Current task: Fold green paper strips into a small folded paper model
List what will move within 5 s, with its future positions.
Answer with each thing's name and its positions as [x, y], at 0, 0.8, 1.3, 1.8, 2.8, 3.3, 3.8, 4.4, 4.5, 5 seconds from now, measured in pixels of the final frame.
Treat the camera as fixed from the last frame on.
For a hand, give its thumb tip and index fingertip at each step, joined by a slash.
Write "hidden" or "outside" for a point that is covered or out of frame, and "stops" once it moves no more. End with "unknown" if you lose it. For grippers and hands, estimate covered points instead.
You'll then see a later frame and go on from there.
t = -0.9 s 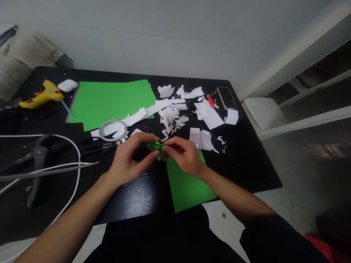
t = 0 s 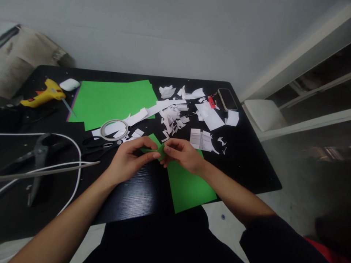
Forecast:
creased green paper strip: [161, 150] [160, 149] [161, 151] [158, 148] [161, 150] [160, 149] [162, 141] [160, 142] [160, 141] [159, 137]
left hand: [161, 153]/[157, 152] [156, 146]/[155, 148] [158, 151]/[157, 153] [152, 144]/[151, 148] [156, 147]/[156, 150] [152, 143]/[154, 147] [155, 145]/[154, 143] [156, 145]/[152, 141] [156, 144]/[152, 141] [156, 145]/[152, 145]
right hand: [163, 148]/[163, 151] [161, 149]/[161, 151] [161, 151]/[162, 153] [163, 147]/[165, 149] [161, 150]/[165, 151] [164, 145]/[167, 148] [170, 138]/[170, 139] [167, 139]/[168, 139] [167, 140]/[167, 139] [166, 146]/[170, 137]

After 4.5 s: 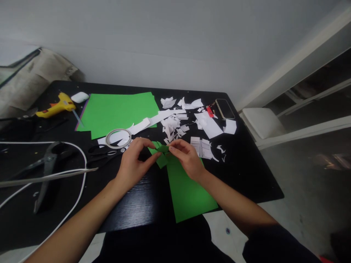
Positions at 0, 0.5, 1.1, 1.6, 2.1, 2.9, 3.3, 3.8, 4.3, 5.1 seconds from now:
creased green paper strip: [162, 149] [161, 145] [161, 152] [161, 147] [162, 147] [161, 160] [162, 152] [162, 153] [161, 157] [160, 160]
left hand: [158, 152]/[154, 149] [158, 153]/[154, 152] [159, 155]/[155, 149] [161, 154]/[152, 140] [160, 156]/[157, 143] [157, 152]/[160, 154] stops
right hand: [168, 147]/[169, 147] [167, 154]/[171, 145] [163, 158]/[165, 149] [165, 155]/[167, 149] [162, 156]/[165, 153] [167, 153]/[164, 154] [163, 156]/[165, 150] [163, 155]/[163, 154] [163, 155]/[163, 155] [163, 156]/[164, 157]

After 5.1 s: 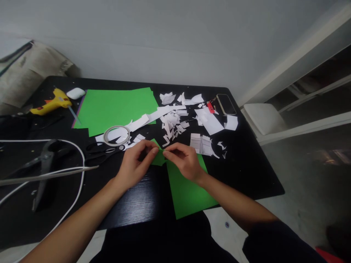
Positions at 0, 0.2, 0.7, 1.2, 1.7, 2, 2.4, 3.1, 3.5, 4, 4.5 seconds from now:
creased green paper strip: [159, 157] [159, 158] [159, 158] [159, 158] [159, 158] [160, 158] [161, 154] [161, 149] stops
left hand: [157, 149]/[157, 151] [158, 151]/[158, 153] [157, 149]/[156, 152] [159, 150]/[158, 154] [159, 150]/[157, 154] [159, 150]/[158, 153] [158, 150]/[157, 147] [159, 150]/[164, 143] [157, 150]/[160, 143] [159, 150]/[159, 150] [155, 150]/[158, 151]
right hand: [162, 153]/[164, 154] [162, 154]/[163, 155] [162, 153]/[163, 155] [161, 154]/[162, 155] [162, 152]/[163, 154] [162, 152]/[163, 154] [164, 148]/[166, 151] [163, 152]/[165, 150] [161, 154]/[165, 152] [162, 152]/[163, 150] [166, 146]/[164, 148]

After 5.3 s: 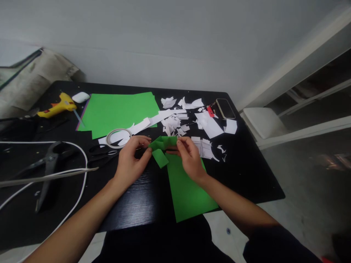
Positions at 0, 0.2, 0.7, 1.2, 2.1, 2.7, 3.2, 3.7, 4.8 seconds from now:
creased green paper strip: [163, 142] [162, 143] [163, 144] [162, 149] [167, 150] [166, 151] [165, 147] [166, 149] [152, 145]
left hand: [150, 148]/[150, 148] [152, 148]/[150, 147] [155, 150]/[152, 148] [162, 159]/[157, 148] [160, 158]/[157, 140] [157, 155]/[157, 146] [158, 153]/[156, 146] [158, 154]/[156, 146] [153, 146]/[150, 145]
right hand: [176, 141]/[176, 142] [173, 145]/[173, 141] [167, 149]/[170, 144] [169, 153]/[172, 144] [173, 148]/[173, 141] [173, 146]/[176, 139] [169, 148]/[171, 138] [166, 152]/[170, 138] [169, 148]/[170, 145]

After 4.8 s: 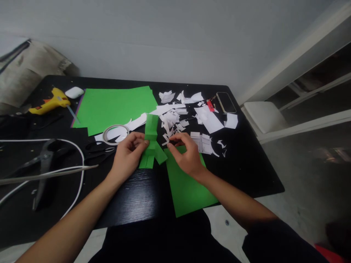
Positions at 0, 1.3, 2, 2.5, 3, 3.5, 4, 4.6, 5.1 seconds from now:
creased green paper strip: [150, 142] [152, 144] [152, 142] [154, 142] [152, 143] [151, 144] [152, 145] [156, 147] [157, 147]
folded white paper piece: [167, 128] [166, 140] [165, 139] [166, 139] [165, 139] [165, 142] [162, 147] [164, 149] [163, 152]
left hand: [151, 142]/[148, 141] [151, 142]/[147, 141] [154, 144]/[149, 140] [155, 145]/[151, 139] [152, 142]/[147, 140] [151, 141]/[146, 139] [151, 142]/[146, 140] [158, 147]/[152, 145] [159, 148]/[151, 145]
right hand: [168, 145]/[168, 141] [173, 149]/[165, 147] [170, 147]/[168, 145] [167, 143]/[171, 141] [164, 149]/[170, 144] [163, 151]/[177, 141] [163, 153]/[165, 141] [163, 150]/[169, 139] [161, 153]/[162, 143]

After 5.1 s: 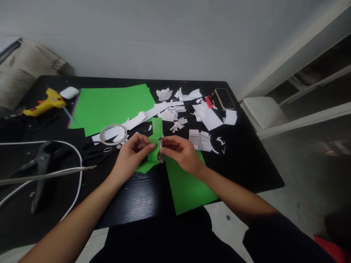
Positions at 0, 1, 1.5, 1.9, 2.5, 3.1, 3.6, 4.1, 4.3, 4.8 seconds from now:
creased green paper strip: [155, 145] [157, 148] [158, 146] [158, 145] [159, 145] [159, 144] [161, 141] [163, 140] [170, 137] [171, 138]
folded white paper piece: [161, 150] hidden hidden [163, 159] [161, 163] [158, 167] [156, 161] [159, 157] [158, 150] [159, 150]
left hand: [157, 146]/[149, 144] [156, 146]/[150, 145] [157, 147]/[150, 144] [158, 147]/[153, 143] [157, 147]/[154, 145] [159, 147]/[155, 145] [157, 144]/[157, 143] [159, 147]/[155, 140] [157, 145]/[151, 139] [158, 147]/[153, 146]
right hand: [160, 152]/[160, 141] [161, 151]/[162, 144] [162, 150]/[162, 143] [162, 150]/[163, 143] [161, 150]/[162, 142] [160, 149]/[162, 142] [162, 145]/[162, 139] [164, 142]/[167, 137] [170, 136]/[173, 133] [172, 137]/[174, 132]

